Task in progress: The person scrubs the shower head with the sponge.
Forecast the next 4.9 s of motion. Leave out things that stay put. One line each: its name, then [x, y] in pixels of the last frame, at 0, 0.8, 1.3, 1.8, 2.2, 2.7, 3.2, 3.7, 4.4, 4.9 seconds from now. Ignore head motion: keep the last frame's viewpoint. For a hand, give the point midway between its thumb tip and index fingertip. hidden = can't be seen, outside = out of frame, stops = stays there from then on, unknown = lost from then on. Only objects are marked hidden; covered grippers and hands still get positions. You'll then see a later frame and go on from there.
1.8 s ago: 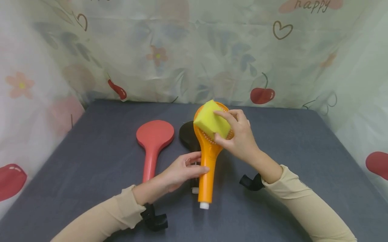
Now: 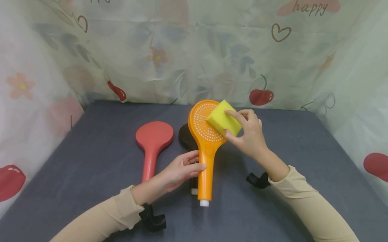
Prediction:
orange shower head: [208, 143] [208, 142] [206, 142] [203, 146] [203, 147] [202, 150] [202, 144] [192, 134] stops
yellow sponge: [224, 119] [231, 116] [220, 126] [215, 134] [215, 135] [212, 136] [214, 130] [209, 144] [206, 164] [203, 154]
left hand: [206, 157] [204, 156] [205, 156] [203, 149] [203, 147] [197, 137] [196, 135] [189, 130] [184, 127] [184, 128]
right hand: [225, 122] [231, 119] [222, 130] [217, 139] [216, 141] [214, 141] [216, 135] [212, 149] [209, 167] [206, 159]

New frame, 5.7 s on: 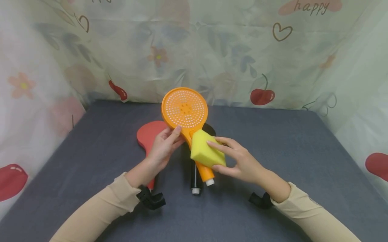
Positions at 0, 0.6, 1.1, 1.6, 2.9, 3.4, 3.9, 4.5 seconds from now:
orange shower head: [190, 131] [190, 129] [192, 131] [186, 124] [191, 131] [194, 133] [196, 134] [197, 128]
yellow sponge: [207, 149] [206, 159] [210, 143] [212, 164] [208, 150] [210, 146] [209, 146] [207, 149]
left hand: [182, 125] [181, 125] [183, 126] [178, 122] [179, 122] [183, 126] [196, 133] [195, 135]
right hand: [210, 156] [210, 165] [215, 150] [217, 167] [212, 157] [212, 151] [212, 152] [212, 155]

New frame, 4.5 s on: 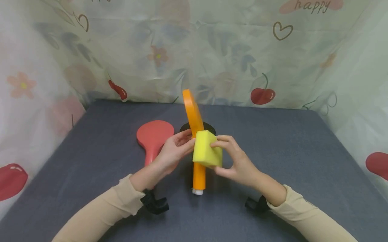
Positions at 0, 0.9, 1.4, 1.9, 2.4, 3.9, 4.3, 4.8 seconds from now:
orange shower head: [197, 128] [193, 131] [189, 128] [190, 132] [194, 131] [194, 132] [194, 132] [193, 128]
yellow sponge: [207, 149] [203, 168] [204, 136] [206, 136] [207, 152] [209, 136] [208, 145] [210, 168]
left hand: [195, 135] [191, 131] [192, 131] [195, 135] [192, 133] [192, 133] [191, 132] [188, 128]
right hand: [212, 155] [207, 172] [208, 144] [209, 142] [210, 158] [212, 143] [212, 151] [215, 171]

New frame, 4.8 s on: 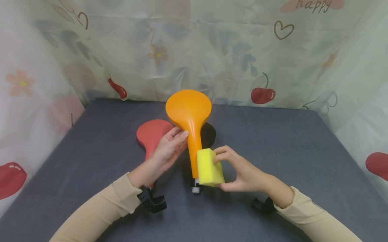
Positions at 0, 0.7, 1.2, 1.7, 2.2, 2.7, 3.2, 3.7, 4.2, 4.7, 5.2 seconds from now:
orange shower head: [193, 128] [198, 131] [195, 125] [190, 119] [196, 121] [188, 114] [182, 109] [178, 110] [176, 111] [177, 110] [179, 107]
yellow sponge: [210, 167] [214, 140] [212, 149] [214, 167] [214, 148] [213, 147] [213, 154] [207, 155] [207, 153] [214, 147] [203, 163]
left hand: [188, 128] [194, 131] [191, 126] [187, 122] [191, 123] [184, 118] [179, 114] [177, 114] [174, 115] [175, 114] [176, 111]
right hand: [215, 171] [215, 146] [212, 150] [214, 166] [212, 145] [212, 148] [213, 151] [209, 160] [210, 155] [216, 147] [208, 155]

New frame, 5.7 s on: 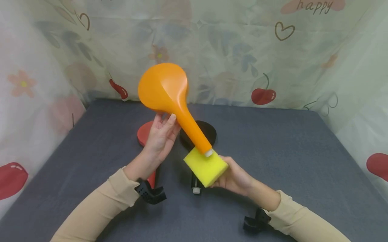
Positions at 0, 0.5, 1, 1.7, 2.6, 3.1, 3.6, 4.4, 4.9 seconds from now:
orange shower head: [176, 105] [175, 106] [176, 108] [174, 107] [174, 105] [172, 103] [171, 103] [181, 111] [210, 132]
yellow sponge: [206, 166] [215, 145] [215, 149] [216, 150] [213, 157] [216, 151] [219, 146] [232, 134] [258, 118]
left hand: [173, 109] [173, 109] [173, 111] [173, 111] [173, 110] [171, 109] [171, 110] [181, 116] [206, 134]
right hand: [210, 157] [222, 142] [219, 148] [219, 150] [221, 145] [224, 142] [228, 139] [238, 131] [263, 116]

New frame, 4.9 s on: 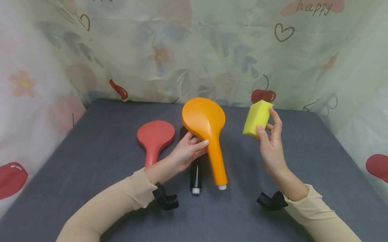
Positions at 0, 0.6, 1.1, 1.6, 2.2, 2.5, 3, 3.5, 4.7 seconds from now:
orange shower head: [210, 132] [225, 139] [236, 145] [242, 148] [244, 150] stops
yellow sponge: [258, 119] [268, 117] [275, 117] [276, 119] [274, 123] [276, 124] [277, 126] [278, 129] [272, 138]
left hand: [206, 135] [220, 140] [231, 145] [237, 147] [240, 149] [240, 150] [240, 152] [239, 153] [235, 152]
right hand: [262, 117] [273, 115] [277, 114] [276, 117] [274, 120] [275, 121] [277, 123] [279, 127] [273, 135]

